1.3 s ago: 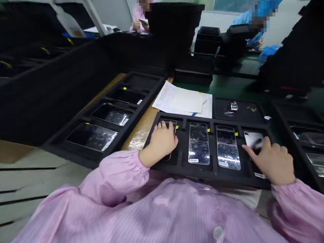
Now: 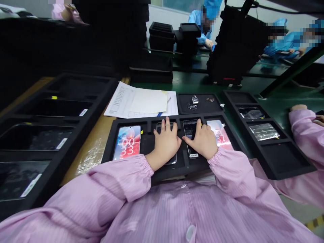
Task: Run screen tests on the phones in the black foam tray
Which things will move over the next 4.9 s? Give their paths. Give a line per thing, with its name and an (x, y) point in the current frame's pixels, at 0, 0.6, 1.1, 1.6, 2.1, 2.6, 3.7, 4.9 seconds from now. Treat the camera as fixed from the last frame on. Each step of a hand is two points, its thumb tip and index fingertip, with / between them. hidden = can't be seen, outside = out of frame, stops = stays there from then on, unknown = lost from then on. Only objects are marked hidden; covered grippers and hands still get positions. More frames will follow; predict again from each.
left hand: (175, 137)/(175, 124) (166, 152)/(162, 134) (165, 149)/(159, 131) (116, 154)/(114, 144) (110, 152)/(108, 138) (113, 152)/(114, 144) (124, 147)/(131, 134) (123, 158)/(128, 145)
right hand: (185, 137)/(200, 119) (200, 145)/(209, 128) (199, 141)/(202, 126) (225, 141)/(230, 130) (238, 139)/(234, 132) (214, 135)/(208, 128) (179, 140)/(171, 131) (174, 158)/(164, 156)

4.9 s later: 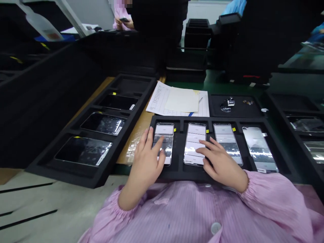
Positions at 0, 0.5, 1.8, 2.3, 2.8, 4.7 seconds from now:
right hand: (206, 160)/(195, 155) (233, 143)/(224, 137) (247, 161)/(237, 150) (277, 148)/(270, 137) (279, 150)/(271, 140) (280, 154)/(271, 145)

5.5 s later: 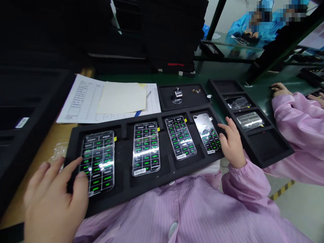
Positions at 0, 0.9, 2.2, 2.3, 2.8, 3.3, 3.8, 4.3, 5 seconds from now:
left hand: (86, 172)/(85, 153) (85, 173)/(83, 158) (86, 173)/(87, 152) (86, 172)/(86, 154) (85, 173)/(86, 158) (85, 173)/(86, 157) (85, 173)/(87, 156) (86, 172)/(86, 158) (82, 173)/(83, 160)
right hand: (222, 134)/(217, 127) (218, 128)/(214, 122) (219, 141)/(213, 133) (220, 140)/(214, 132) (216, 128)/(210, 122) (215, 131)/(209, 124) (216, 132)/(208, 128) (223, 143)/(212, 141) (192, 133)/(184, 124)

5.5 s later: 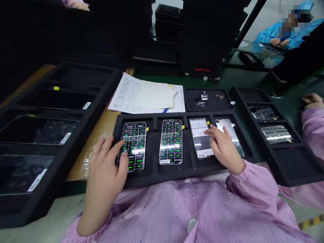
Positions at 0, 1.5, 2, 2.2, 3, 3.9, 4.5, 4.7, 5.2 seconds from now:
left hand: (126, 151)/(123, 141) (148, 161)/(152, 142) (167, 170)/(171, 153) (169, 162)/(171, 148) (128, 162)/(138, 144) (162, 168)/(168, 155) (116, 179)/(123, 162) (117, 176)/(124, 162) (122, 129)/(128, 124)
right hand: (213, 140)/(206, 135) (219, 148)/(215, 134) (215, 157)/(210, 144) (213, 153)/(209, 141) (246, 155)/(242, 146) (206, 157)/(199, 146) (208, 157)/(201, 146) (207, 158)/(200, 146) (208, 157)/(202, 143)

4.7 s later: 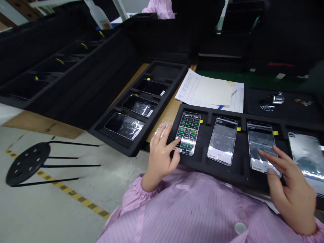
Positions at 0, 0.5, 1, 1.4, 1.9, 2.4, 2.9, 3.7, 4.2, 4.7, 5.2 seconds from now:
smartphone with yellow tab: (187, 133) (187, 133) (187, 133) (187, 132) (185, 125) (215, 125) (225, 124) (220, 116) (194, 125) (191, 133) (191, 133)
smartphone with yellow tab: (223, 140) (223, 140) (223, 140) (223, 140) (223, 140) (223, 140) (223, 140) (223, 140) (223, 140) (223, 140) (233, 136)
small SIM card tray: hidden hidden hidden hidden hidden (284, 157) (254, 156) (259, 145) hidden hidden hidden
small SIM card tray: hidden hidden hidden hidden hidden hidden hidden hidden hidden (305, 95) (260, 160)
left hand: (176, 149)/(181, 140) (184, 114)/(187, 111) (195, 106)/(191, 111) (183, 102)/(184, 107) (190, 121)/(187, 111) (211, 123)/(207, 115) (218, 120)/(216, 108) (225, 117)/(212, 100) (203, 116)/(193, 99) (233, 143)/(227, 124) (238, 141)/(235, 128)
right hand: (269, 170)/(262, 153) (271, 169)/(265, 151) outside/(320, 103) (288, 107)/(291, 103) (299, 104)/(303, 105) (289, 141)/(271, 138) (260, 160)/(261, 167) (253, 155)/(251, 158) (284, 109)/(285, 108) (311, 98)/(304, 98) (263, 163)/(254, 150)

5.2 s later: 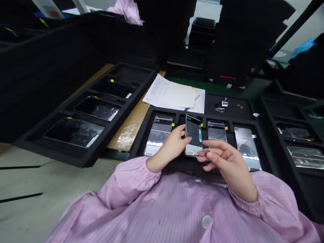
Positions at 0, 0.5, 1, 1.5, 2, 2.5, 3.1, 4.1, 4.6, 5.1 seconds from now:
smartphone with yellow tab: (194, 135) (194, 123) (188, 114) (200, 121) (198, 131) (189, 137) stops
smartphone with yellow tab: (218, 136) (218, 136) (218, 136) (218, 136) (218, 136) (218, 136) (234, 141) (246, 133) (240, 132) (225, 136)
small SIM card tray: hidden hidden hidden hidden hidden (258, 113) (255, 145) (241, 156) hidden hidden
left hand: (195, 138)/(195, 128) (192, 128)/(186, 121) (192, 127)/(183, 118) (198, 129)/(191, 119) (192, 134)/(192, 133) (188, 140)/(191, 129) (225, 143)/(221, 129) (232, 133)/(226, 125) (230, 135)/(225, 126) (237, 154)/(231, 131)
right hand: (206, 152)/(203, 144) (204, 152)/(210, 158) (205, 150)/(208, 152) (200, 153)/(203, 146) (239, 108)/(238, 110) (266, 114)/(265, 111) (258, 150)/(255, 150) (240, 167)/(245, 165) (234, 157)/(247, 156) (231, 102)/(233, 100)

